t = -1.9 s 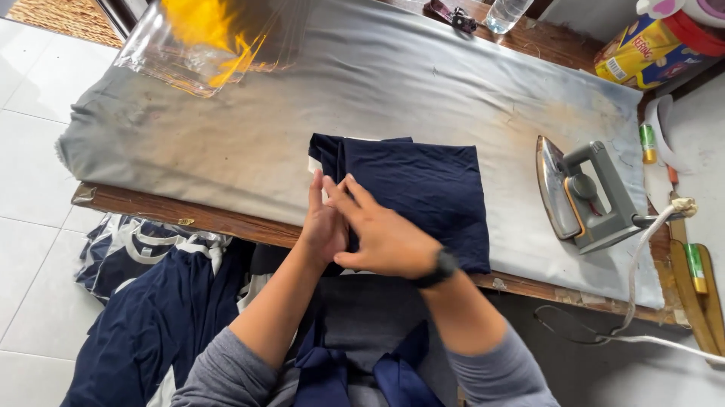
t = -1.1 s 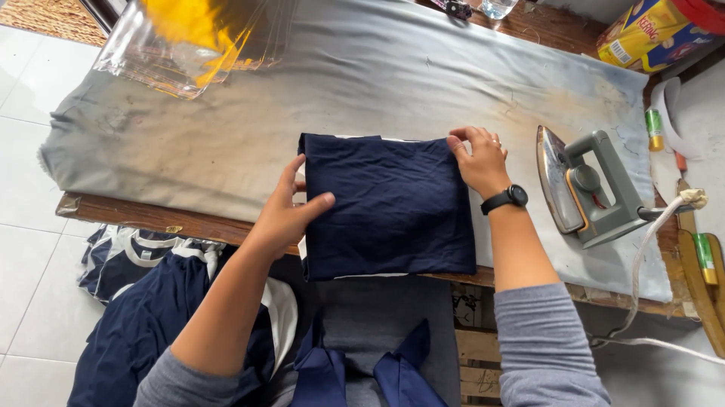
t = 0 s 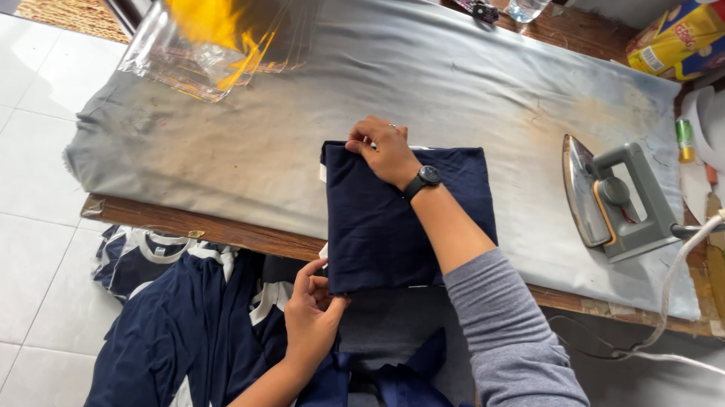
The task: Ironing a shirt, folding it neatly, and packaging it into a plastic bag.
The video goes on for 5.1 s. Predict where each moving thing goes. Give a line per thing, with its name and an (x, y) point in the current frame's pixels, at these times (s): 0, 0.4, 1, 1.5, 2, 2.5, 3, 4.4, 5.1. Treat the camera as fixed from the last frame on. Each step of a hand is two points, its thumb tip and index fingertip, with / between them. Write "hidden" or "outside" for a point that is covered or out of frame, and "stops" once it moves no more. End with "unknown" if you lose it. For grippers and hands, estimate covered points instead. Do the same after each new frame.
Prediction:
navy T-shirt with white collar and sleeves: (406, 217) (415, 221) (415, 221) (415, 221) (415, 221) (415, 221) (415, 221) (415, 185) (435, 191)
grey electric iron: (616, 201) (616, 201) (501, 178) (389, 202) (428, 257) (447, 212) (543, 177) (582, 196) (571, 188)
left hand: (347, 293)/(330, 261) (356, 295)/(345, 256) (330, 281)/(324, 265) (328, 289)/(317, 269) (324, 288)/(304, 266) (359, 221)/(341, 184) (404, 221)/(380, 177) (343, 141)/(300, 102) (410, 211)/(401, 168)
right hand: (350, 147)/(354, 151) (408, 187)/(420, 157) (483, 166)/(502, 161) (355, 183)/(401, 168) (398, 276)/(442, 258) (435, 207)/(470, 209) (523, 147)/(575, 154) (443, 240)/(441, 204) (562, 148)/(601, 161)

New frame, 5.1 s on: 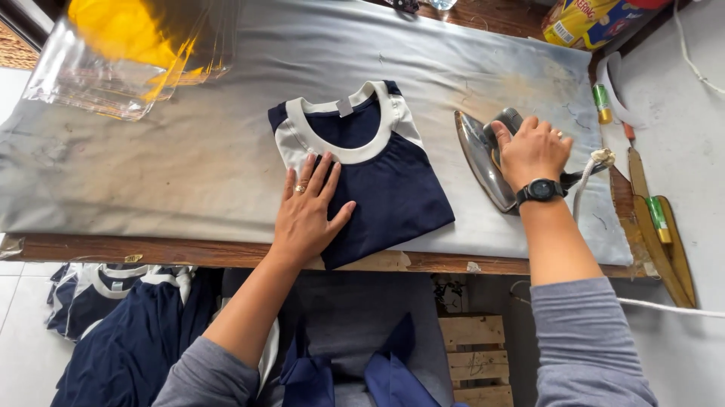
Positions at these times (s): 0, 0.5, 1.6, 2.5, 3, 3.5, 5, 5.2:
grey electric iron: (504, 161) (414, 154) (309, 164) (443, 175) (428, 175) (574, 149) (542, 168) (542, 168)
clear plastic bag: hidden hidden hidden hidden hidden hidden (190, 122) (193, 138)
left hand: (355, 204)/(340, 163) (337, 190)/(314, 157) (331, 267)/(312, 245) (379, 198)/(349, 154) (385, 210)/(352, 165) (381, 242)/(360, 192) (283, 176)/(292, 171) (296, 199)/(307, 182)
right hand: (491, 124)/(529, 131) (413, 109)/(448, 125) (286, 146)/(325, 138) (437, 135)/(473, 151) (416, 138)/(455, 149) (513, 140)/(547, 138) (346, 201)/(356, 156) (346, 202)/(357, 156)

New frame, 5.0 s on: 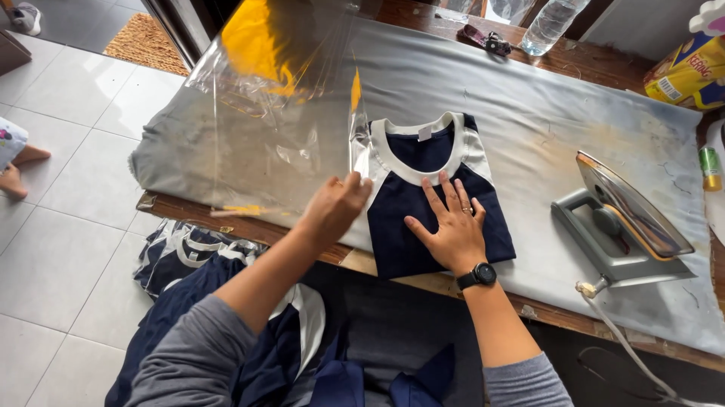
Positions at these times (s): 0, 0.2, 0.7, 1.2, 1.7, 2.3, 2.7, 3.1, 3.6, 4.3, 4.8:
navy T-shirt with white collar and sleeves: (431, 192) (431, 192) (431, 192) (431, 192) (431, 192) (431, 192) (424, 196) (415, 250) (409, 250) (382, 227) (389, 232)
clear plastic bag: (289, 130) (289, 143) (277, 178) (284, 191) (299, 224) (300, 228) (287, 232) (282, 246) (213, 247) (214, 251) (236, 281)
left hand: (353, 189)/(362, 185) (361, 211)/(374, 197) (334, 217)/(339, 204) (348, 212)/(336, 213) (389, 247)/(385, 227) (337, 241)/(350, 223) (318, 227)/(320, 202) (252, 219)/(250, 199) (204, 231)/(205, 214) (248, 243)/(269, 240) (234, 256)/(272, 228)
right hand: (405, 221)/(423, 182) (406, 222)/(424, 182) (478, 240)/(508, 223) (463, 238)/(505, 211) (389, 262)/(398, 221) (404, 250)/(414, 214) (469, 226)/(491, 199) (418, 334)/(432, 290) (476, 298)/(448, 277) (394, 217)/(378, 221) (401, 226)/(396, 225)

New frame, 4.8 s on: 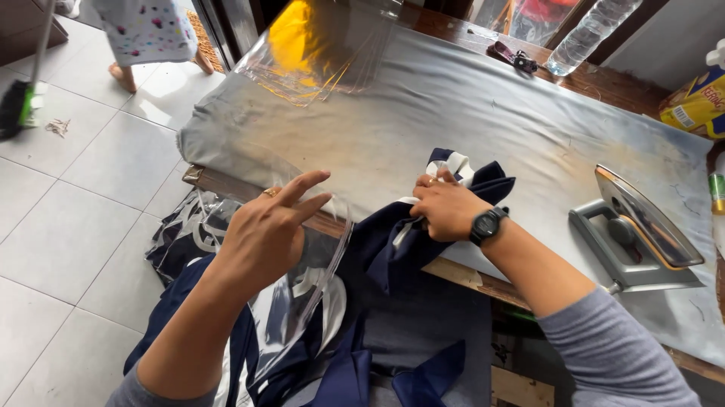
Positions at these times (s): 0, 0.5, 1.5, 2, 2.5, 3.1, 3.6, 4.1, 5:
navy T-shirt with white collar and sleeves: (419, 224) (447, 235) (471, 303) (446, 264) (557, 224) (449, 201) (440, 195) (450, 164) (440, 170)
clear plastic bag: (289, 249) (316, 263) (404, 261) (457, 252) (552, 205) (426, 168) (425, 168) (445, 159) (453, 189)
left hand: (289, 226)/(325, 204) (325, 230)/(356, 197) (380, 260)/(438, 215) (478, 321)/(546, 323) (468, 285)/(482, 270) (434, 271)/(429, 241) (451, 232)/(469, 216) (469, 253)/(513, 230) (482, 289)/(534, 278)
right hand: (427, 220)/(423, 220) (455, 246)/(455, 234) (489, 330)/(472, 325) (476, 328)/(478, 301) (546, 235)/(563, 225) (450, 214)/(451, 202) (446, 248)/(451, 216) (452, 229)/(458, 207) (435, 202)/(435, 174)

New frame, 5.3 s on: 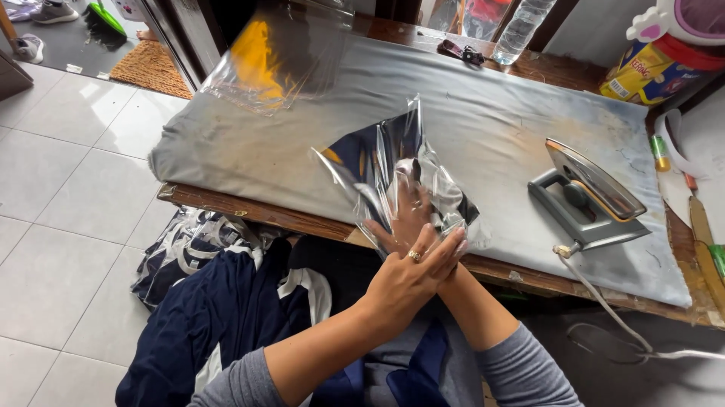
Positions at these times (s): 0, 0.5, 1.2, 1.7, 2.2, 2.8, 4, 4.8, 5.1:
navy T-shirt with white collar and sleeves: (397, 175) (388, 185) (391, 195) (375, 181) (386, 182) (395, 188) (429, 190) stops
clear plastic bag: (399, 181) (390, 184) (392, 195) (378, 186) (393, 189) (398, 196) (428, 194) (426, 201) (424, 195)
left hand: (424, 262)/(464, 242) (420, 272)/(459, 250) (415, 279)/(450, 260) (420, 272)/(459, 250) (406, 271)/(426, 251) (399, 281)/(418, 268) (379, 290)/(394, 265) (349, 259)/(362, 255) (354, 251)/(362, 248)
right hand: (365, 222)/(391, 179) (369, 233)/(390, 173) (409, 238)/(435, 197) (378, 245)/(387, 192) (442, 225)/(466, 187) (456, 285)/(447, 278) (433, 259)/(401, 229) (482, 288)/(465, 277) (480, 279)/(476, 277)

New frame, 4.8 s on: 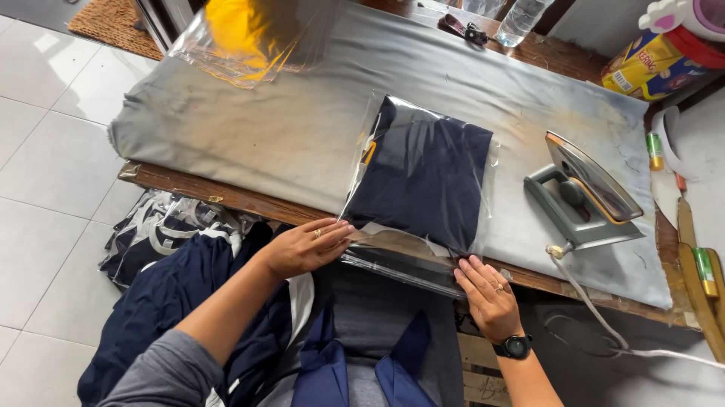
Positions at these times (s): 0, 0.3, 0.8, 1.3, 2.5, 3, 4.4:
navy T-shirt with white collar and sleeves: (421, 179) (419, 179) (420, 183) (421, 178) (351, 254) outside (135, 224)
clear plastic bag: (419, 190) (418, 183) (419, 185) (421, 180) (351, 254) outside (135, 224)
navy T-shirt with white collar and sleeves: (181, 305) (181, 305) (181, 305) (181, 305) (181, 305) (181, 305) (176, 339)
left hand: (335, 248)/(349, 244) (341, 240)/(349, 238) (355, 205)/(350, 207) (352, 207)/(341, 188) (273, 248)/(278, 228) outside (237, 352)/(228, 353)
right hand: (471, 282)/(455, 271) (470, 273)/(467, 271) (479, 240)/(485, 240) (402, 255)/(403, 229) (480, 298)/(465, 283) (399, 274)/(399, 250) (379, 310)/(375, 290)

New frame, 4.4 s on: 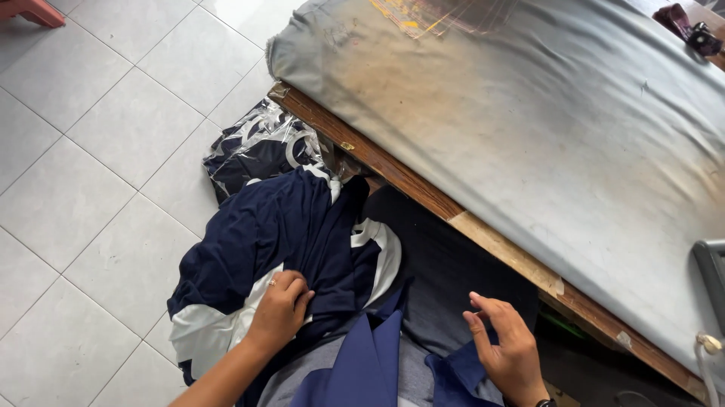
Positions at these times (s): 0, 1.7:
right hand: (469, 318)/(473, 297) outside

